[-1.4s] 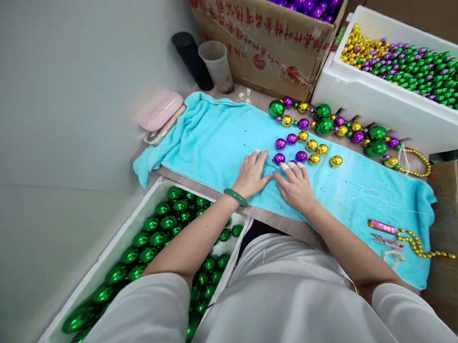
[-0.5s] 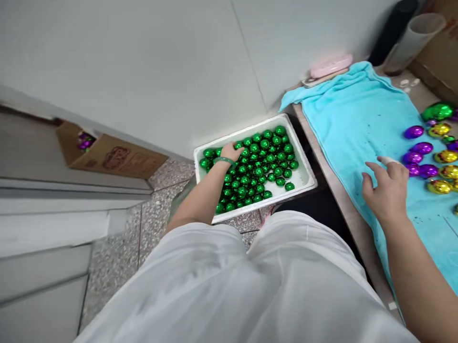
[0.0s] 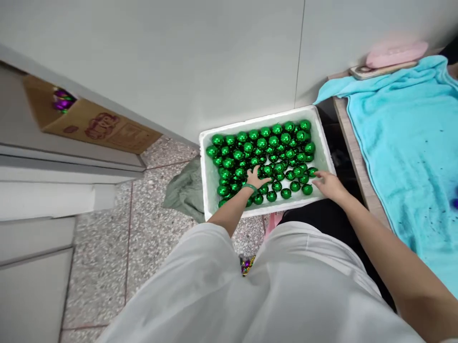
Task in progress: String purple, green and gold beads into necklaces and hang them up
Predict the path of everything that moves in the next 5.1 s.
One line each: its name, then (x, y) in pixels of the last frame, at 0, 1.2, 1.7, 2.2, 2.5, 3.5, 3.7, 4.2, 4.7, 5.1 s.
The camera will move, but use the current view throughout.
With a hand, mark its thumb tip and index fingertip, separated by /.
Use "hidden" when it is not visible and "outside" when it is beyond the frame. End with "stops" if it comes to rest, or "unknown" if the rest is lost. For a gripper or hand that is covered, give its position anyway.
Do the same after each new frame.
first handful of large green beads: hidden (299, 189) (299, 186) (299, 188) (301, 172) (457, 168) outside outside outside outside
left hand: (272, 182)/(261, 168) (297, 175)/(296, 174) (294, 172)/(302, 178) (296, 169)/(303, 174) (295, 157)/(305, 159) unknown
right hand: (314, 181)/(313, 175) (297, 174)/(298, 178) (308, 169)/(303, 174) (302, 174)/(303, 177) (309, 156)/(309, 158) (445, 161)/outside (448, 162)/outside (446, 184)/outside (421, 183)/(447, 163) (428, 192)/(436, 176)

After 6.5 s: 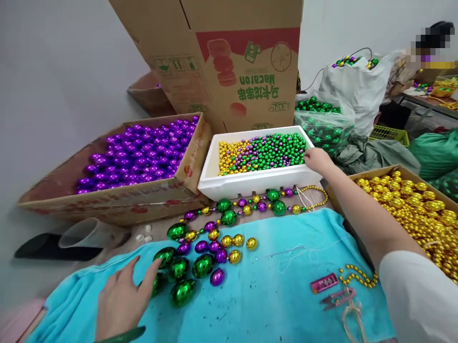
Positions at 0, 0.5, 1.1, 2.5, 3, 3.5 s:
handful of small green beads: hidden hidden (298, 145) (263, 239) stops
left hand: (160, 261)/(142, 257) (180, 305)/(181, 291) (196, 298)/(198, 285) outside/(234, 323) outside/(226, 326) outside/(227, 325)

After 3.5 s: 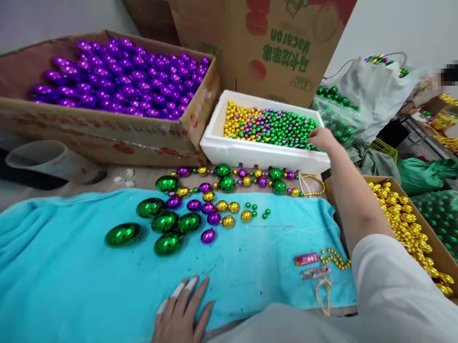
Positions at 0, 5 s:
right hand: (307, 144)/(306, 142) (291, 138)/(283, 142)

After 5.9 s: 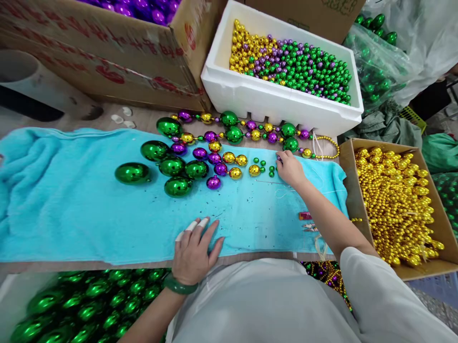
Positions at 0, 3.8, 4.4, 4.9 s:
handful of small gold beads: hidden (242, 49) (269, 158) (270, 161)
right hand: (278, 162)/(275, 155) (229, 30)/(225, 36) (272, 165)/(264, 161) (268, 160)/(264, 161)

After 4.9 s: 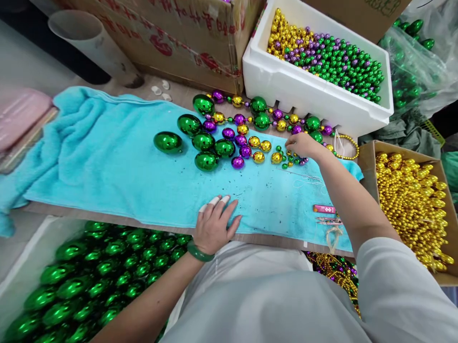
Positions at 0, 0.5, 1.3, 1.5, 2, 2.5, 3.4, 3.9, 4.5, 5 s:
long needle with white thread: (299, 174) (299, 174) (298, 173) (304, 178) (356, 142) (399, 147) outside outside (407, 200) (308, 185)
left hand: (238, 218)/(238, 202) (238, 218)/(237, 202) (237, 211)/(236, 201) (255, 198)/(255, 190) (337, 163)/(333, 160) (350, 184)/(342, 180) (296, 190)/(296, 190) (299, 161)/(297, 159) (299, 168)/(302, 165) (287, 150)/(291, 148)
right hand: (289, 149)/(285, 149) (300, 142)/(294, 139) (311, 179)/(307, 178) (314, 178)/(310, 180) (345, 170)/(344, 168) (374, 161)/(366, 160) outside outside (414, 203)/(420, 200) (318, 208)/(314, 207)

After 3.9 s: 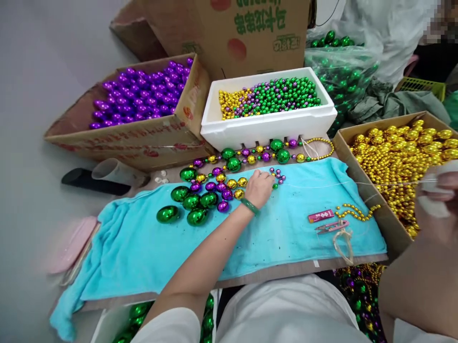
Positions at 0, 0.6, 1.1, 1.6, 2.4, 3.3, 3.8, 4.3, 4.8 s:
long needle with white thread: (408, 182) (331, 188) (274, 204) (273, 208) (281, 193) (267, 210) (265, 210) (267, 209) (274, 198)
small green bead: hidden (270, 180) (249, 184) (242, 186) (295, 208) (280, 219) (280, 220) (281, 216) (286, 208)
medium purple bead: (227, 194) (227, 194) (227, 194) (228, 195) (229, 196) (226, 187) (230, 189) (244, 193) (277, 199)
left hand: (274, 182)/(275, 181) (280, 188)/(282, 183) (247, 182)/(249, 179) (243, 189)/(237, 179) (225, 195)/(225, 189) (224, 190)/(223, 180) (232, 196)/(227, 181) (243, 197)/(234, 178) (267, 199)/(268, 185)
right hand: (432, 169)/(452, 170) (352, 185)/(354, 180) (295, 222)/(292, 222) (292, 223)/(290, 224) (298, 215)/(298, 214) (286, 224)/(285, 225) (287, 225)/(285, 226) (287, 221)/(285, 223) (291, 213)/(290, 215)

